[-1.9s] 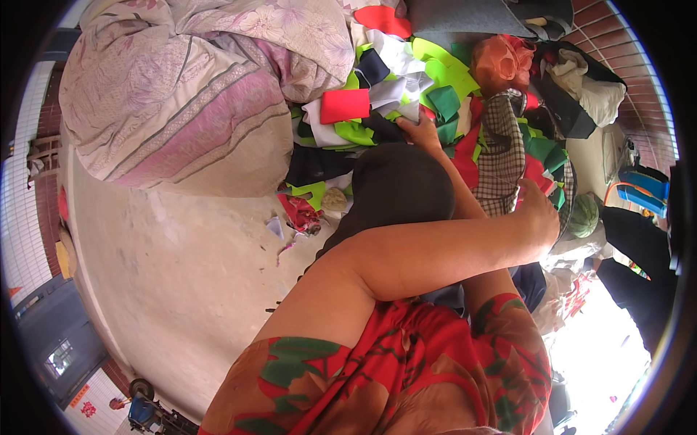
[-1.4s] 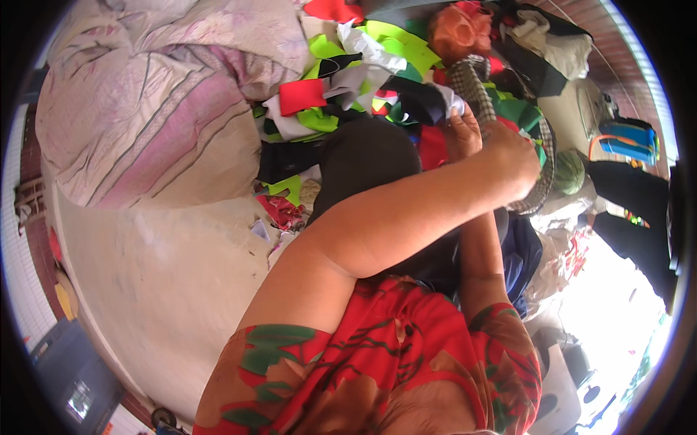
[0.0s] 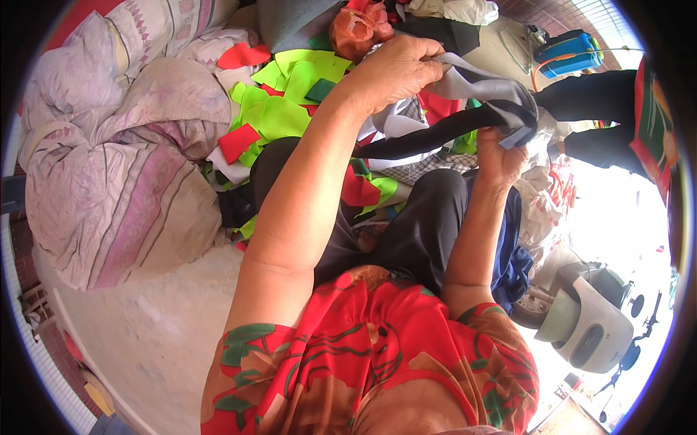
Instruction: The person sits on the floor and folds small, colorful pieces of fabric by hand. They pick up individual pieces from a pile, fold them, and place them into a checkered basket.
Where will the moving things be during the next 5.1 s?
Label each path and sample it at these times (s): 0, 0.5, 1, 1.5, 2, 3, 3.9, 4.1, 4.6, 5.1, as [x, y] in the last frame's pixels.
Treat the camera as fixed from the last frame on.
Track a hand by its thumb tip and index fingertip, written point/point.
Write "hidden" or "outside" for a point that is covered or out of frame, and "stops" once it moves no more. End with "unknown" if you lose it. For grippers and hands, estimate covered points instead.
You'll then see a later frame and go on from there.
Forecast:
gray and black fabric strips: [495, 100] [445, 90] [481, 94] [496, 96] [500, 111] [584, 73] [447, 121] [437, 110] [453, 125] [453, 125]
left hand: [445, 73]/[446, 69] [461, 58]/[459, 60] [471, 59]/[460, 66] [467, 100]/[471, 85] [479, 111]/[484, 98] [432, 33]/[431, 33] [424, 18]/[425, 22] [422, 19]/[423, 23] [419, 20]/[420, 24] [428, 33]/[425, 32]
right hand: [529, 123]/[521, 98] [456, 112]/[450, 88] [538, 100]/[527, 75] [550, 106]/[547, 82] [483, 130]/[499, 106] [625, 66]/[637, 70] [399, 147]/[395, 135] [459, 105]/[457, 96] [476, 139]/[480, 129] [435, 179]/[441, 166]

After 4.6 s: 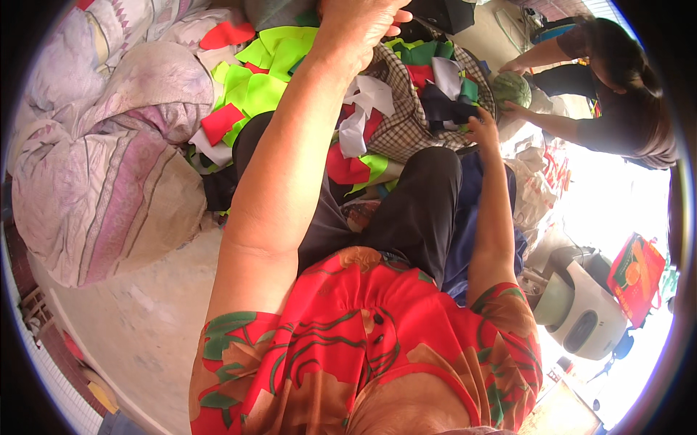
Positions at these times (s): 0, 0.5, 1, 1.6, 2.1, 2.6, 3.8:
neon green and red fabric pieces: [242, 105] [242, 105] [242, 105] [242, 105] [258, 106] [224, 90] [474, 121]
left hand: outside [417, 2]/[415, 2] [445, 27]/[438, 24] [296, 30]/[286, 29] [251, 122]/[237, 124] [208, 44]/[207, 28] [460, 109]/[457, 86]
right hand: [469, 116]/[473, 106] [426, 156]/[433, 143] [429, 180]/[438, 157] [431, 178]/[439, 154] [434, 180]/[441, 156] [430, 178]/[439, 154] [506, 111]/[484, 82]

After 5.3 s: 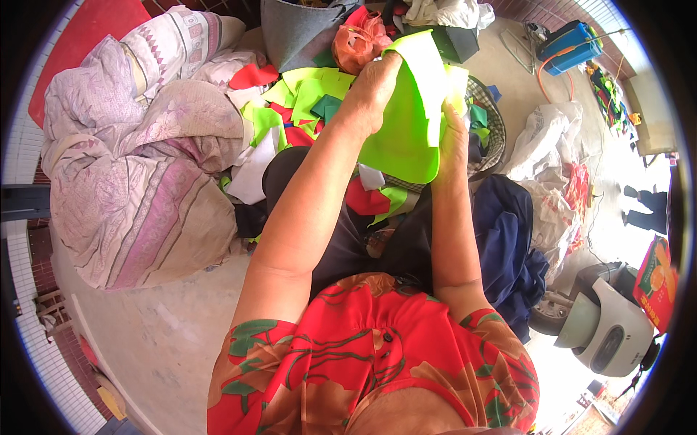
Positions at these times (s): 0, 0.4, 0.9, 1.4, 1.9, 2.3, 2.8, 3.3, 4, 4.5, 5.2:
neon green and red fabric pieces: [416, 109] [414, 86] [415, 83] [428, 112] [415, 95] [418, 97] [453, 131] [489, 119] [476, 108] [447, 112] [467, 98]
left hand: [398, 48]/[417, 53] [353, 28]/[385, 28] [358, 20]/[389, 23] [423, 61]/[436, 65] [414, 56]/[416, 40] [403, 47]/[409, 40] [428, 62]/[425, 58] [452, 125]/[459, 106] [401, 59]/[397, 55] [422, 66]/[421, 61] [412, 52]/[413, 53]
right hand: [445, 100]/[433, 87] [468, 105]/[454, 91] [498, 119]/[478, 100] [444, 123]/[446, 93] [425, 131]/[430, 108] [440, 131]/[443, 110] [499, 121]/[483, 101] [538, 94]/[520, 75] [519, 110]/[508, 102] [458, 97]/[459, 86] [471, 83]/[483, 73]

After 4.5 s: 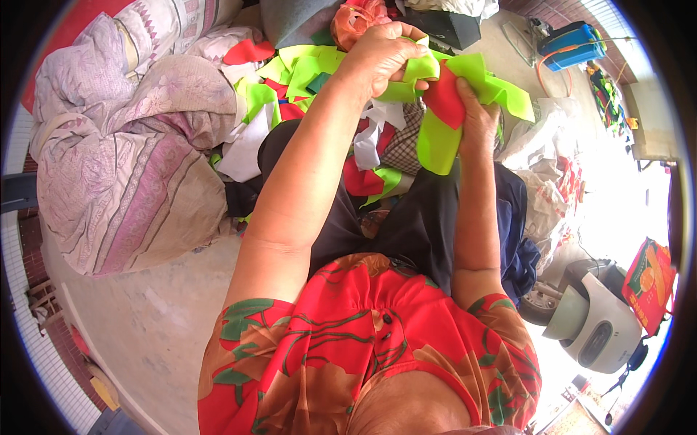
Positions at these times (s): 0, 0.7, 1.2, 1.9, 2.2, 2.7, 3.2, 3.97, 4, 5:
neon green and red fabric pieces: [452, 92] [472, 81] [455, 93] stops
white, green and red fabric pieces: [251, 135] [251, 135] [251, 135] [251, 135] [253, 127] [253, 134] [238, 80] [432, 83] [434, 89] [443, 80]
left hand: [429, 46]/[427, 40] [420, 31]/[420, 33] [410, 18]/[410, 23] [256, 50]/[257, 53] [269, 121]/[252, 123] [280, 128]/[266, 127] [226, 79]/[224, 71] [383, 14]/[395, 7] [391, 23]/[400, 14] [433, 66]/[438, 44]
right hand: [463, 79]/[464, 69] [477, 67]/[488, 59] [460, 125]/[463, 107] [440, 179]/[446, 161] [442, 179]/[447, 161] [444, 178]/[448, 161] [444, 178]/[448, 162] [444, 131]/[436, 101] [442, 126]/[433, 100] [500, 91]/[498, 79]

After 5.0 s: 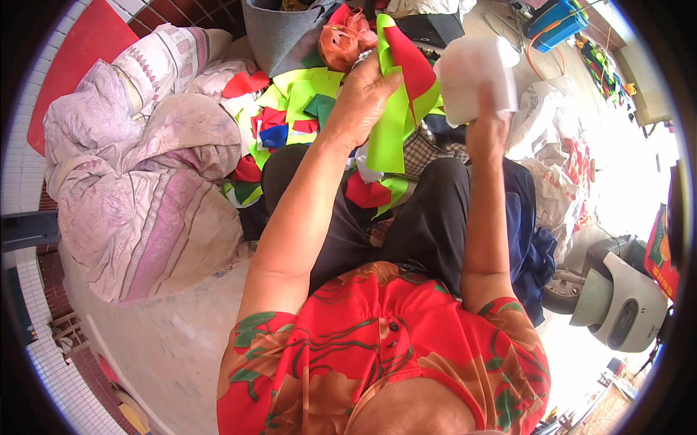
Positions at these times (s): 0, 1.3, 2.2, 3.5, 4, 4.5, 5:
white, green and red fabric pieces: [419, 85] [485, 53] [443, 93] stops
neon green and blue fabric pieces: [305, 89] [305, 89] [305, 89] [286, 87] [255, 57] [439, 70] [446, 115]
left hand: [404, 73]/[406, 51] [332, 40]/[343, 39] [270, 116]/[263, 118] [292, 104]/[282, 100] [253, 53]/[252, 46] [427, 52]/[425, 37] [438, 109]/[418, 59]
right hand: [476, 83]/[474, 72] [475, 82]/[488, 56] [441, 193]/[443, 171] [452, 192]/[454, 173] [445, 193]/[447, 175] [478, 152]/[461, 124] [463, 116]/[453, 107]

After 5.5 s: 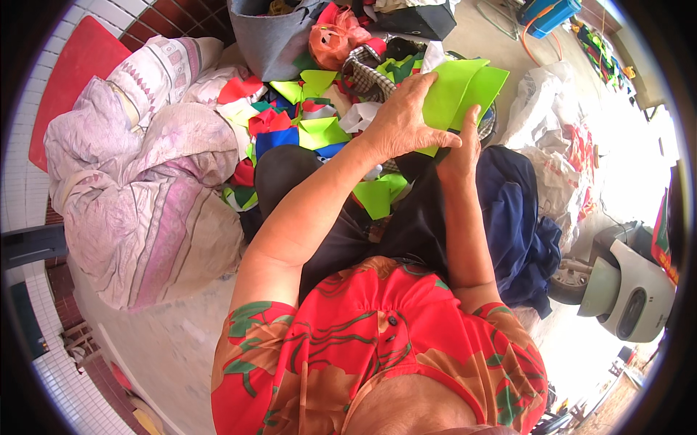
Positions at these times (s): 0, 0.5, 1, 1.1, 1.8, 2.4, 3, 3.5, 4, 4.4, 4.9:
neon green and blue fabric pieces: [460, 98] [455, 105] [455, 107] [457, 106] [439, 84] [451, 92] [447, 132] [464, 110] [441, 83] stops
white fabric scrap: [362, 117] [362, 117] [362, 117] [362, 117] [362, 117] [362, 117] [362, 117] [362, 117] [362, 117] [362, 117] [330, 129]
left hand: [454, 137]/[433, 73] [431, 104]/[435, 82] [402, 63]/[423, 66] [409, 64]/[429, 67] [410, 72]/[431, 73] [443, 113]/[448, 90] [439, 131]/[431, 129] [421, 88]/[417, 84] [355, 33]/[356, 35] [384, 55]/[384, 55] [439, 108]/[434, 112]
right hand: [479, 105]/[452, 90] [477, 106]/[456, 97] [499, 114]/[476, 95] [501, 114]/[478, 95] [455, 99]/[457, 84] [466, 109]/[453, 93] [444, 131]/[442, 123] [469, 103]/[480, 90] [442, 81]/[460, 61] [371, 121]/[373, 99] [380, 135]/[376, 124]

